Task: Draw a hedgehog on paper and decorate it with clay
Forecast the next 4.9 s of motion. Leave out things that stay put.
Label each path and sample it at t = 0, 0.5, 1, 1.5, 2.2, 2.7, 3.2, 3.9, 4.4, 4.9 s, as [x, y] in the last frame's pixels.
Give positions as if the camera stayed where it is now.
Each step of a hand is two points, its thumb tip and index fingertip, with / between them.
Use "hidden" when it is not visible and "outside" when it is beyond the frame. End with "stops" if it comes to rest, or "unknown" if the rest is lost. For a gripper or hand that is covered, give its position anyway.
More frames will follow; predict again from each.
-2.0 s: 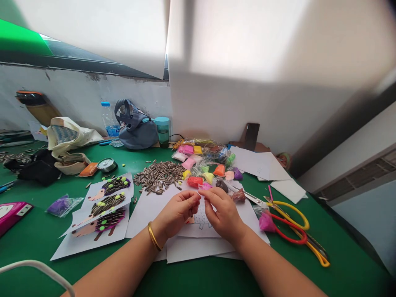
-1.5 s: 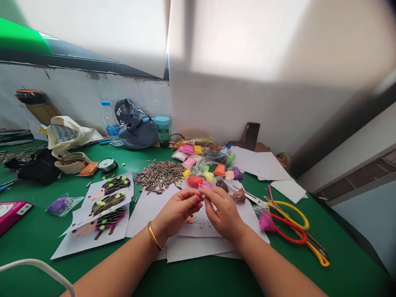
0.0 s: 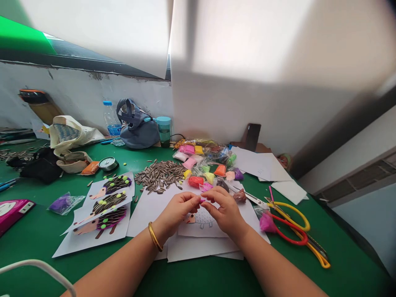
small pink clay piece: [203, 200] [202, 199] [206, 195] [209, 192] hidden hidden hidden hidden [200, 226] [203, 227]
left hand: [203, 197]/[201, 206] [203, 199]/[200, 202] [206, 201]/[203, 206] [196, 191]/[196, 194] [196, 195]/[196, 200] stops
right hand: [203, 202]/[201, 198] [204, 202]/[200, 200] [206, 203]/[202, 204] [213, 194]/[210, 194] [200, 229]/[192, 229] [210, 238]/[195, 235] [209, 239]/[193, 235] [214, 236]/[196, 225] [216, 233]/[198, 225] [218, 230]/[204, 227]

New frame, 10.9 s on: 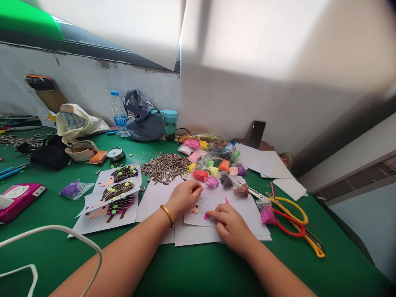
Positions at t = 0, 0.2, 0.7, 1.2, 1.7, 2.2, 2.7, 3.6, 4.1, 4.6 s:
small pink clay piece: hidden hidden hidden hidden hidden hidden [217, 206] [224, 213] hidden hidden
left hand: [202, 188]/[201, 193] [202, 188]/[201, 193] [202, 188]/[201, 193] [201, 188]/[201, 193] [202, 188]/[202, 192] [211, 199]/[214, 188] [217, 204]/[221, 196] [214, 217]/[217, 205] [207, 229]/[215, 195] [207, 230]/[214, 195]
right hand: [221, 222]/[205, 214] [221, 222]/[205, 215] [221, 223]/[205, 218] [219, 224]/[203, 219] [220, 222]/[204, 214] [220, 210]/[215, 199] [222, 208]/[216, 204] [226, 215]/[222, 213] [232, 221]/[220, 213] [232, 223]/[218, 216]

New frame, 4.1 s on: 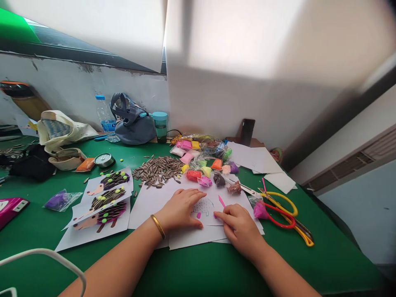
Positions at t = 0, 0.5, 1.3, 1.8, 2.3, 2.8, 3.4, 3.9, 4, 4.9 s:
small pink clay piece: hidden hidden hidden [216, 211] [213, 211] [208, 214] [207, 216] [207, 215] [207, 215] hidden
right hand: [226, 220]/[213, 213] [225, 222]/[212, 216] [224, 217]/[216, 212] [220, 210]/[214, 208] [214, 213]/[211, 210] [208, 217]/[205, 212] [212, 216]/[204, 214] [213, 219]/[204, 218] [214, 219]/[205, 217] [207, 222]/[196, 218]

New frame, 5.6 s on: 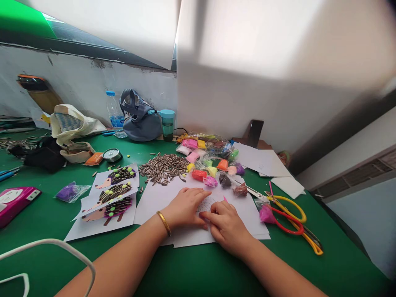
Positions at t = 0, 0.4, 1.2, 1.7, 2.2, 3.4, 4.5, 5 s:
right hand: [212, 221]/[201, 216] [216, 219]/[204, 213] [214, 224]/[202, 220] [215, 221]/[203, 214] [216, 226]/[202, 221] [222, 219]/[210, 215] [223, 224]/[211, 222] [223, 223]/[211, 218]

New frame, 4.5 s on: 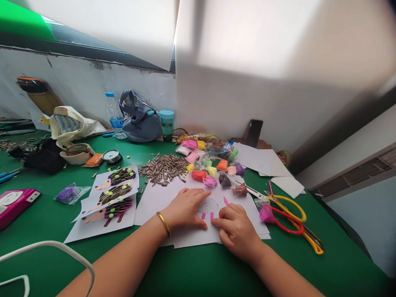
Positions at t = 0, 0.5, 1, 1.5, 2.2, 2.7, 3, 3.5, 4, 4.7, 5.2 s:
bag of dark gray clay: [225, 181] [225, 181] [225, 181] [225, 181] [225, 181] [225, 181] [225, 181] [225, 181] [225, 177] [212, 185] [212, 188]
left hand: [208, 229]/[212, 194] [209, 229]/[212, 194] [209, 229]/[212, 194] [209, 228]/[213, 194] [188, 175]/[187, 183] [192, 180]/[191, 186] [193, 184]/[195, 189] [193, 185]/[195, 189] [193, 184]/[195, 188] [201, 187]/[204, 185] [203, 189]/[205, 186]
right hand: [223, 224]/[211, 223] [223, 223]/[211, 219] [224, 220]/[212, 214] [226, 219]/[214, 215] [222, 183]/[217, 178] [220, 199]/[210, 201] [217, 215]/[202, 217] [215, 213]/[202, 215] [224, 181]/[227, 177] [216, 192]/[209, 182] [216, 194]/[209, 186]

